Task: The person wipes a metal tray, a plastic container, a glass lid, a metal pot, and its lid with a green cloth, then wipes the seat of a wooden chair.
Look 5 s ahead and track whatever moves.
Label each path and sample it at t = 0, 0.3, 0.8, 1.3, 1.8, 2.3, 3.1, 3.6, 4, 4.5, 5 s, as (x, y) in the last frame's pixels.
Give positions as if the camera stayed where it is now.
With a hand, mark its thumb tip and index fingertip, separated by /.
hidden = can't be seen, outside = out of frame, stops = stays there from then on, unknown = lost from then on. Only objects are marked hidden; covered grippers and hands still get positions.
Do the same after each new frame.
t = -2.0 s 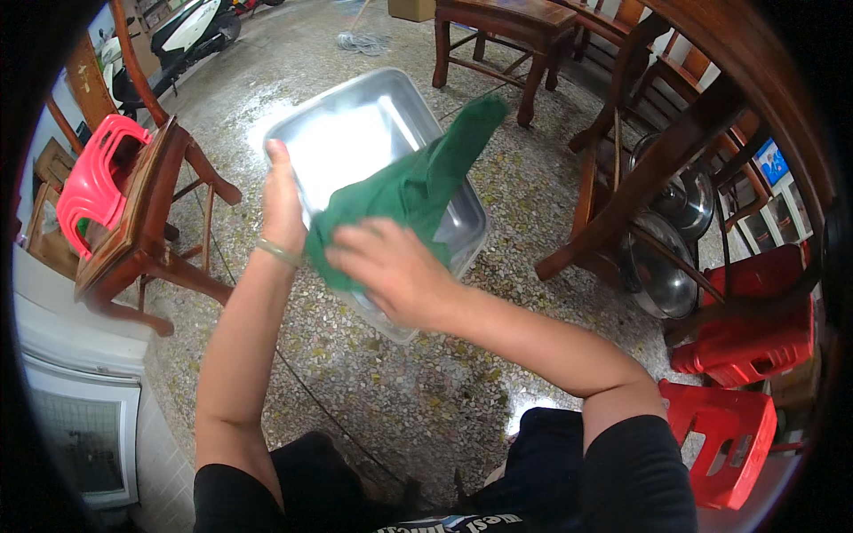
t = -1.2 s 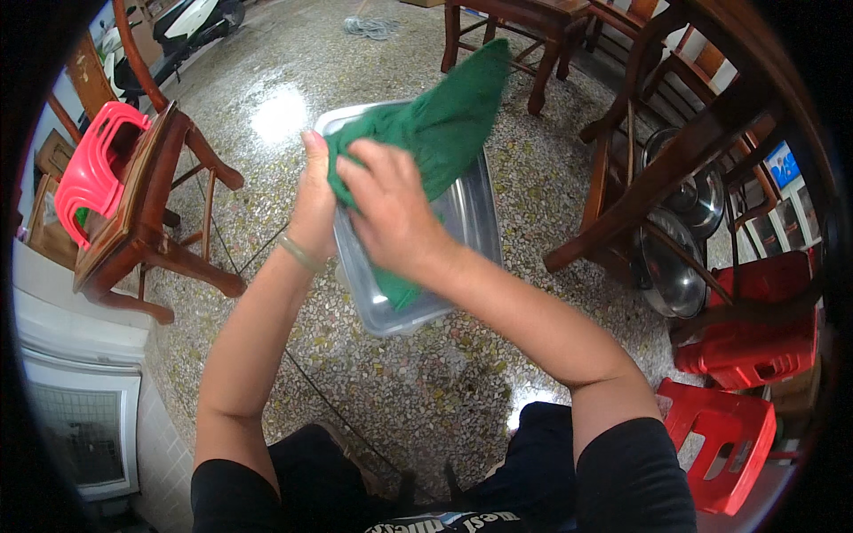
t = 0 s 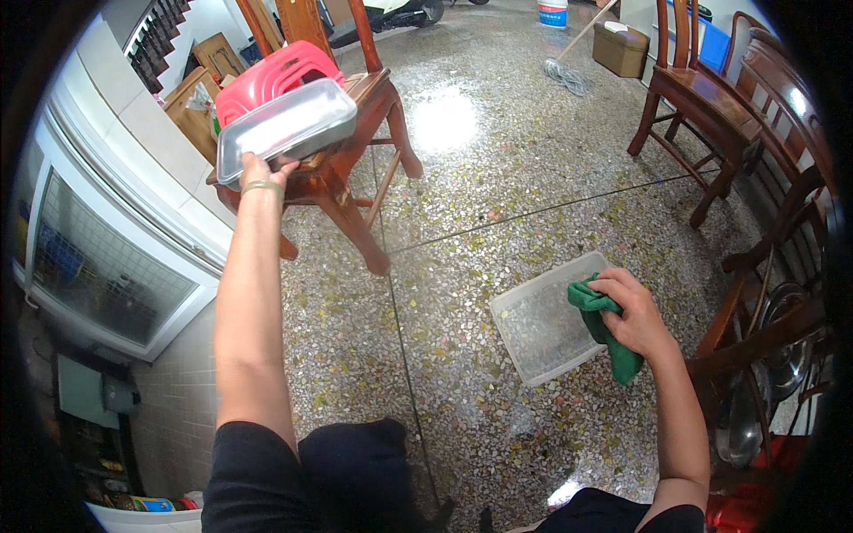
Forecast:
rectangular metal tray: (288, 131) (300, 133) (315, 144) stops
green cloth: (602, 320) (601, 322) (657, 299) (590, 341) (505, 355) (503, 396) (599, 367) (572, 388) (508, 424) (575, 390) (511, 404)
translucent plastic container: (553, 320) (553, 320) (553, 320) (534, 353) (544, 354) (541, 359) (559, 335) (563, 343) (560, 350) (568, 341) (556, 340)
left hand: (248, 146)/(261, 144) (263, 150)/(280, 169) (479, 275)/(466, 291) (484, 379)/(492, 369) (485, 379)/(491, 371) (478, 370)/(481, 368) (496, 320)/(508, 290) (491, 340)/(506, 283) (482, 331)/(503, 280) (498, 344)/(510, 285) (477, 333)/(485, 280)
right hand: (610, 310)/(597, 287) (607, 311)/(596, 288) (669, 272)/(673, 249) (591, 319)/(599, 300) (481, 359)/(474, 345) (487, 378)/(483, 372) (600, 343)/(597, 334) (562, 366)/(569, 362) (512, 411)/(493, 405) (577, 367)/(585, 361) (496, 380)/(486, 373)

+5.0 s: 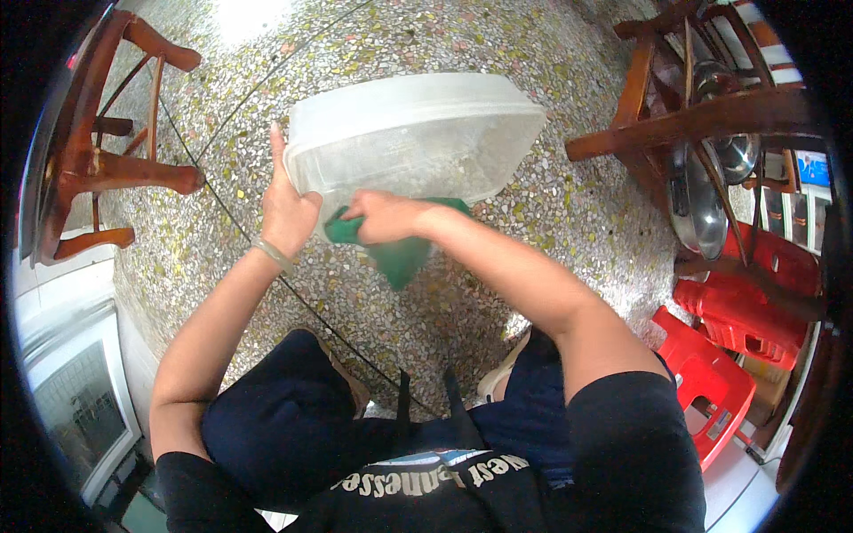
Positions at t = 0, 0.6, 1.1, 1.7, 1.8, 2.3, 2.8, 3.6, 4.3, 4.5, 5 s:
green cloth: (397, 251) (466, 204) (467, 204) (465, 204) (464, 201) (465, 186) (377, 282) (478, 69) (498, 127) (480, 94) (362, 108)
translucent plastic container: (413, 149) (420, 138) (425, 139) (420, 140) (420, 137) (416, 141) (408, 142) (374, 91) (394, 115) (386, 130) (347, 160)
left hand: (304, 192)/(274, 126) (312, 189)/(291, 111) (314, 193)/(292, 116) (313, 190)/(290, 116) (311, 189)/(292, 111) (322, 196)/(296, 124) (290, 171)/(267, 108) (277, 151)/(260, 84) (302, 144)/(311, 109) (313, 139)/(329, 112) (326, 130)/(348, 112)
right hand: (363, 232)/(349, 228) (463, 176)/(455, 141) (463, 176)/(453, 142) (460, 173)/(451, 142) (461, 173)/(453, 142) (469, 155)/(478, 138) (371, 274)/(342, 270) (480, 47)/(492, 37) (489, 95)/(487, 82) (486, 48)/(487, 32) (351, 63)/(349, 31)

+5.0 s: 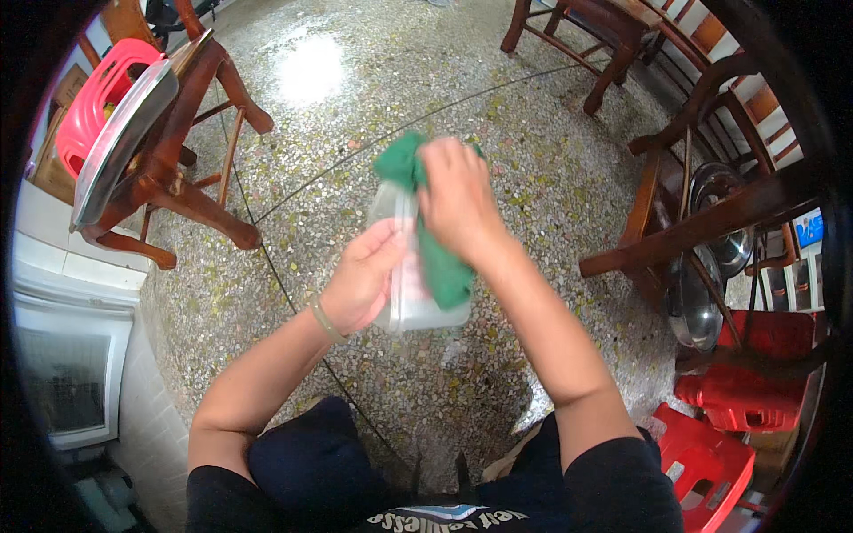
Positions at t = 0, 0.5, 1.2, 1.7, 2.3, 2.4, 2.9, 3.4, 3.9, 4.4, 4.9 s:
green cloth: (426, 227) (433, 257) (501, 212) (580, 183) (530, 203) (556, 196) (445, 193) (470, 186) (408, 214) (455, 202) (468, 216)
translucent plastic container: (413, 266) (399, 323) (439, 257) (431, 180) (434, 206) (453, 207) (387, 302) (369, 286) (350, 273) (347, 235) (415, 289)
left hand: (402, 240)/(418, 229) (390, 239)/(425, 241) (379, 297)/(378, 299) (273, 194)/(312, 180) (302, 235)/(339, 212) (341, 291)/(370, 250) (330, 214)/(351, 216) (291, 199)/(325, 213) (285, 207)/(321, 212) (326, 239)/(350, 233) (425, 383)/(436, 369)
right hand: (423, 189)/(425, 163) (423, 200)/(416, 190) (485, 154)/(492, 144) (583, 132)/(589, 112) (552, 153)/(548, 149) (568, 154)/(565, 148) (432, 189)/(451, 142) (475, 140)/(472, 132) (389, 230)/(396, 189) (470, 162)/(468, 140) (420, 175)/(410, 171)

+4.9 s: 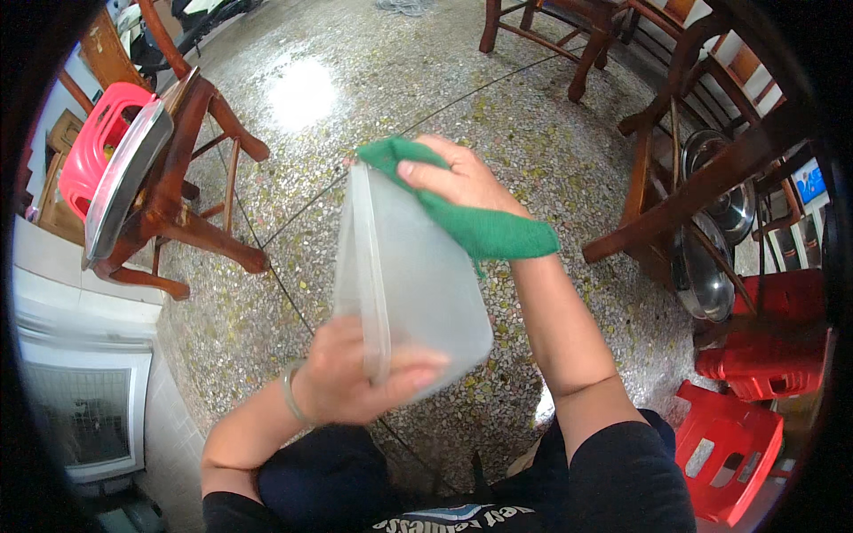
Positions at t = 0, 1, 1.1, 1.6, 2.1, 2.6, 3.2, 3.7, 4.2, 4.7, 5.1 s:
green cloth: (453, 213) (405, 174) (414, 188) (549, 197) (394, 191) (550, 204) (496, 117) (620, 350) (634, 285) (654, 315) (648, 313)
translucent plastic container: (407, 286) (365, 135) (376, 147) (420, 247) (467, 217) (403, 213) (385, 217) (371, 218) (383, 224) stops
steel pot with black handles: (696, 277) (696, 277) (696, 277) (696, 277) (696, 277) (696, 277) (696, 277) (696, 277) (696, 277) (701, 264) (705, 255)
left hand: (423, 374)/(432, 360) (348, 255)/(350, 234) (352, 265)/(354, 248) (285, 246)/(321, 239) (274, 235)/(307, 215) (248, 233)/(285, 216) (255, 233)/(281, 218) (366, 292)/(349, 286) (367, 304)/(376, 270) (382, 302)/(393, 279) (389, 313)/(400, 293)
right hand: (402, 180)/(393, 178) (363, 266)/(354, 216) (345, 278)/(332, 236) (551, 154)/(539, 170) (320, 306)/(296, 266) (558, 149)/(570, 143) (463, 160)/(468, 136) (646, 314)/(628, 317) (673, 286)/(665, 280) (688, 301)/(681, 298) (680, 280)/(663, 281)

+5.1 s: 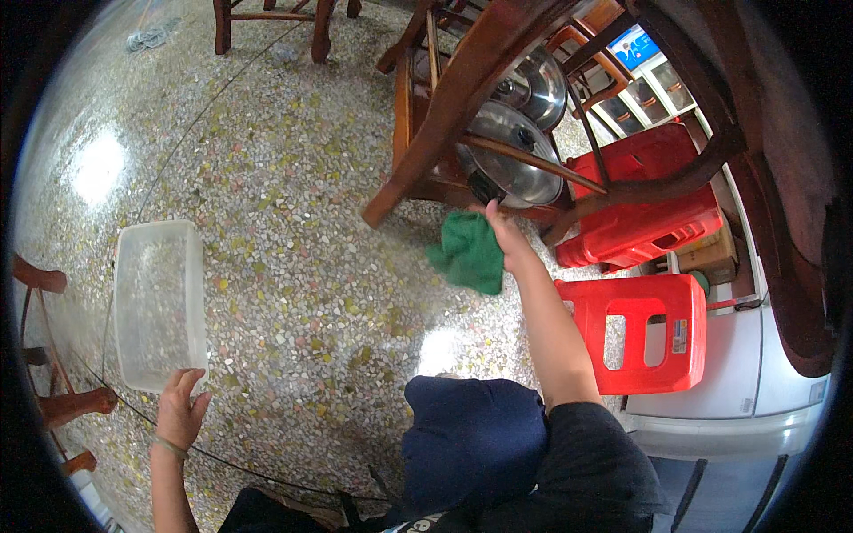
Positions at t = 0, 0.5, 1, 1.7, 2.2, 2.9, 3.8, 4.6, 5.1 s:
green cloth: (469, 251) (552, 164) (546, 177) (399, 354) (120, 269) (120, 368) (153, 341) (114, 299) (82, 282)
glass lid with black knob: (510, 151) (513, 153) (540, 129) (309, 326) (200, 301) (89, 299) (105, 319) (108, 325) (100, 307)
left hand: (204, 396)/(199, 373) (219, 399)/(218, 377) (272, 389)/(273, 366) (296, 384)/(296, 306) (191, 405)/(167, 317) (52, 364)/(63, 300) (85, 395)/(70, 297) (77, 377)/(66, 313) (60, 384)/(51, 300)
right hand: (493, 201)/(473, 209) (533, 135)/(535, 119) (565, 116)/(581, 114) (359, 328)/(358, 276) (134, 415)/(88, 374) (130, 410)/(89, 367) (91, 295)/(84, 247) (140, 306)/(139, 299) (142, 289)/(87, 292)

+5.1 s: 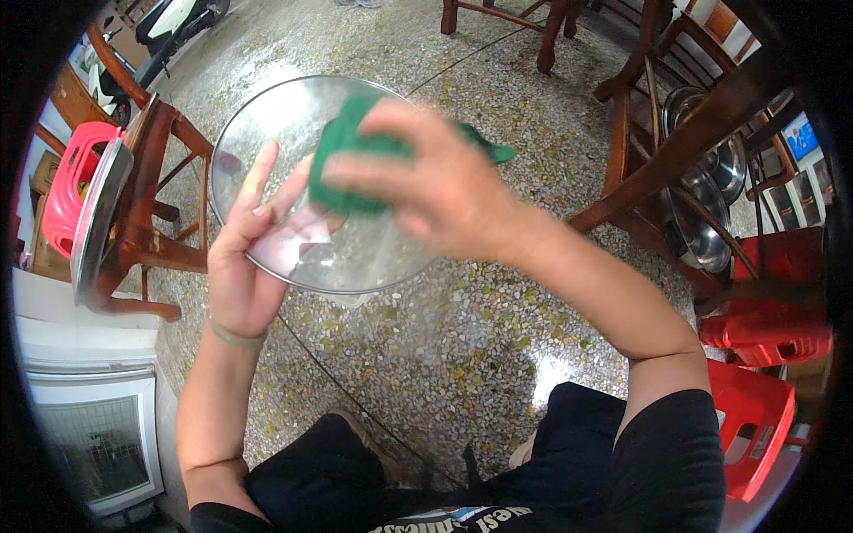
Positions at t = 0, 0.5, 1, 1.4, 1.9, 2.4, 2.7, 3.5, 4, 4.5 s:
green cloth: (353, 147) (433, 51) (495, 67) (491, 150) (436, 204) (393, 182) (491, 122) (456, 156) (385, 166) (466, 135)
glass lid with black knob: (327, 184) (383, 187) (403, 229) (393, 201) (387, 216) (408, 161) (418, 212) (386, 196) (341, 172) (339, 136)
left hand: (266, 210)/(278, 149) (346, 317)/(355, 185) (346, 340)/(367, 209) (298, 251)/(323, 192) (295, 228)/(336, 202) (344, 261)/(350, 200) (340, 283)/(355, 210) (315, 256)/(328, 196) (258, 176)/(282, 164) (280, 233)/(290, 144)
right hand: (413, 183)/(363, 155) (425, 75)/(417, 39) (385, 76)/(383, 61) (481, 97)/(463, 84) (453, 207)/(428, 159) (338, 267)/(292, 219) (420, 95)/(426, 59) (396, 196)/(385, 145) (392, 194)/(367, 146) (470, 70)/(465, 60)

